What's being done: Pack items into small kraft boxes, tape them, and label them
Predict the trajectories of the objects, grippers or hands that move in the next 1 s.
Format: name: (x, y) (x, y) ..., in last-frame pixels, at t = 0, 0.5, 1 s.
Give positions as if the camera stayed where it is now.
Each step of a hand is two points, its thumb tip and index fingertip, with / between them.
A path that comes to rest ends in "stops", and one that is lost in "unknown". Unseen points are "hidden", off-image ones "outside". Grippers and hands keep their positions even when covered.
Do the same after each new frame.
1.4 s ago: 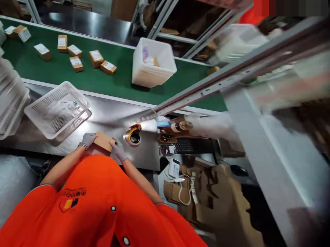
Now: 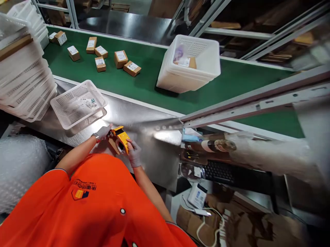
yellow tape dispenser: (122, 139) (120, 144) (121, 145)
left hand: (112, 124)/(112, 134) (108, 131)/(106, 136) (111, 132)/(109, 137)
right hand: (127, 141)/(125, 142) (120, 152)/(121, 146) (120, 151)/(120, 146)

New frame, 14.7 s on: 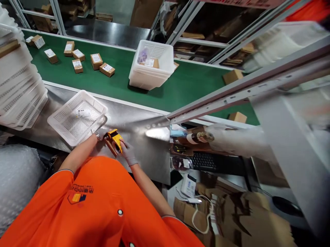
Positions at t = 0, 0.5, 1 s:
yellow tape dispenser: (115, 140) (119, 147) (120, 149)
right hand: (120, 141)/(117, 141) (120, 155)/(121, 148) (120, 154)/(119, 147)

